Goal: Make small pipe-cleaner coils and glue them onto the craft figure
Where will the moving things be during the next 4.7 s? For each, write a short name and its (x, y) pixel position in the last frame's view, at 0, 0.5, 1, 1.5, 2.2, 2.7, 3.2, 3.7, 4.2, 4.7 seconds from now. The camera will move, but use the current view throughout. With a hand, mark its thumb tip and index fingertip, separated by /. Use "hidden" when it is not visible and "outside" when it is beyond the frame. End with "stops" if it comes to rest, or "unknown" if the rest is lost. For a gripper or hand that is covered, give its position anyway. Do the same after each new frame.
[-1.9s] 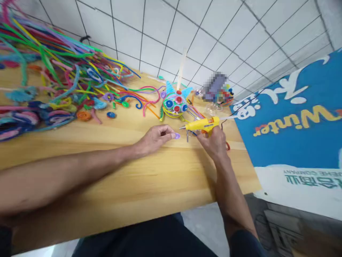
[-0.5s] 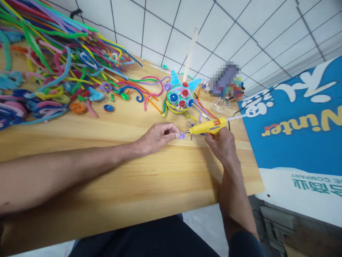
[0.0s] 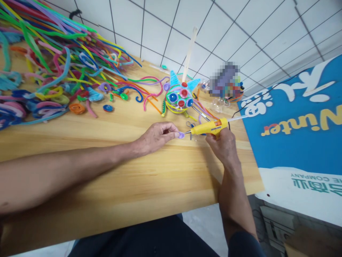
yellow hot glue gun: (210, 127) (209, 127) (206, 129) (205, 128) (205, 129) (207, 129) (213, 128) (253, 127) (242, 131) (246, 132)
small purple pipe-cleaner coil: (181, 135) (181, 136) (181, 137) (180, 137) (180, 137) (180, 137) (180, 137) (179, 135) (179, 125) (187, 105)
left hand: (182, 135)/(177, 138) (182, 136)/(177, 139) (178, 137)/(176, 140) (178, 137)/(176, 140) (178, 137)/(177, 140) (179, 137)/(177, 140) (179, 137)/(176, 140) (180, 135)/(176, 136) (182, 125)/(175, 127) (188, 104)/(183, 109)
right hand: (210, 135)/(212, 136) (208, 135)/(211, 137) (206, 135)/(208, 136) (206, 135)/(208, 135) (207, 136)/(209, 136) (208, 136)/(210, 137) (211, 134)/(214, 137) (248, 131)/(250, 133) (241, 136)/(249, 138) (198, 119)/(202, 114)

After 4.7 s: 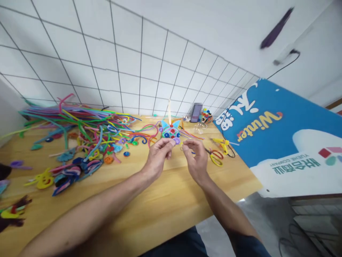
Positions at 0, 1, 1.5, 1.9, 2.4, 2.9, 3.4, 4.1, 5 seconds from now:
small purple pipe-cleaner coil: (176, 141) (203, 131) (200, 128) stops
left hand: (176, 141)/(175, 143) (201, 133)/(198, 135) (200, 130)/(197, 133) (200, 129)/(196, 131) (200, 130)/(198, 131) stops
right hand: (184, 146)/(185, 143) (205, 134)/(205, 132) (201, 130)/(203, 128) (201, 129)/(201, 128) (202, 129)/(202, 128) stops

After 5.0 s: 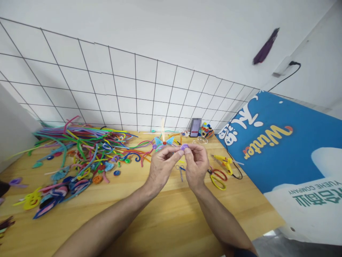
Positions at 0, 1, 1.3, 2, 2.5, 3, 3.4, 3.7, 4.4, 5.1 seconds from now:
small purple pipe-cleaner coil: (184, 147) (186, 149) (185, 149) (184, 150) (184, 149) (183, 148) (184, 148) (183, 148) (180, 146) (175, 145)
left hand: (184, 152)/(183, 150) (184, 149)/(183, 152) (183, 149)/(182, 152) (183, 149)/(181, 154) (182, 148)/(181, 153) (182, 148)/(180, 153) (182, 148)/(180, 153) (182, 148)/(180, 153) (167, 160)/(166, 157) (164, 160)/(162, 146)
right hand: (187, 148)/(188, 147) (188, 148)/(189, 148) (187, 149)/(188, 148) (186, 149)/(188, 148) (186, 148)/(187, 147) (186, 147)/(187, 147) (187, 147)/(187, 147) (187, 147)/(187, 146) (181, 145)/(180, 145) (176, 145)/(175, 145)

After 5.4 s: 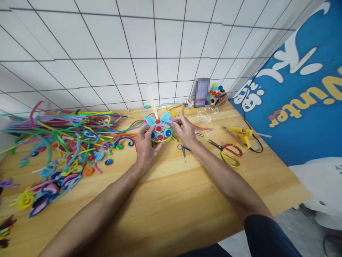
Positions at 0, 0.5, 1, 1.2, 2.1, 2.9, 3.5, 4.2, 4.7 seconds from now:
left hand: (162, 141)/(156, 126) (162, 141)/(156, 126) (161, 141)/(156, 127) (162, 141)/(156, 127) (163, 141)/(157, 128) (163, 141)/(156, 127) (163, 141)/(156, 127) (163, 141)/(156, 127) (153, 136)/(144, 125)

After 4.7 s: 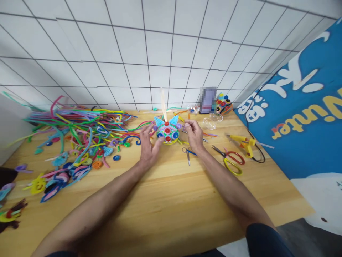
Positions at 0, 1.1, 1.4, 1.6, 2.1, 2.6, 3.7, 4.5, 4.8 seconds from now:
left hand: (161, 137)/(153, 125) (154, 125)/(155, 129) (156, 125)/(153, 129) (156, 127)/(155, 130) (157, 126)/(155, 131) (157, 128)/(155, 131) (155, 130)/(156, 127) (157, 135)/(157, 131) (156, 129)/(156, 128)
right hand: (186, 124)/(184, 123) (171, 139)/(176, 122) (170, 140)/(176, 122) (170, 139)/(176, 123) (170, 139)/(176, 123) (170, 138)/(176, 124) (173, 137)/(177, 123) (180, 126)/(179, 130) (184, 124)/(181, 127)

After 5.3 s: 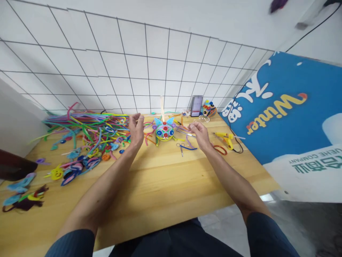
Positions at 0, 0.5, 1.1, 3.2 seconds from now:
left hand: (142, 115)/(140, 114) (180, 171)/(182, 164) (169, 173)/(170, 172) (158, 171)/(159, 171)
right hand: (191, 124)/(190, 126) (165, 176)/(160, 171) (231, 134)/(228, 138) unknown

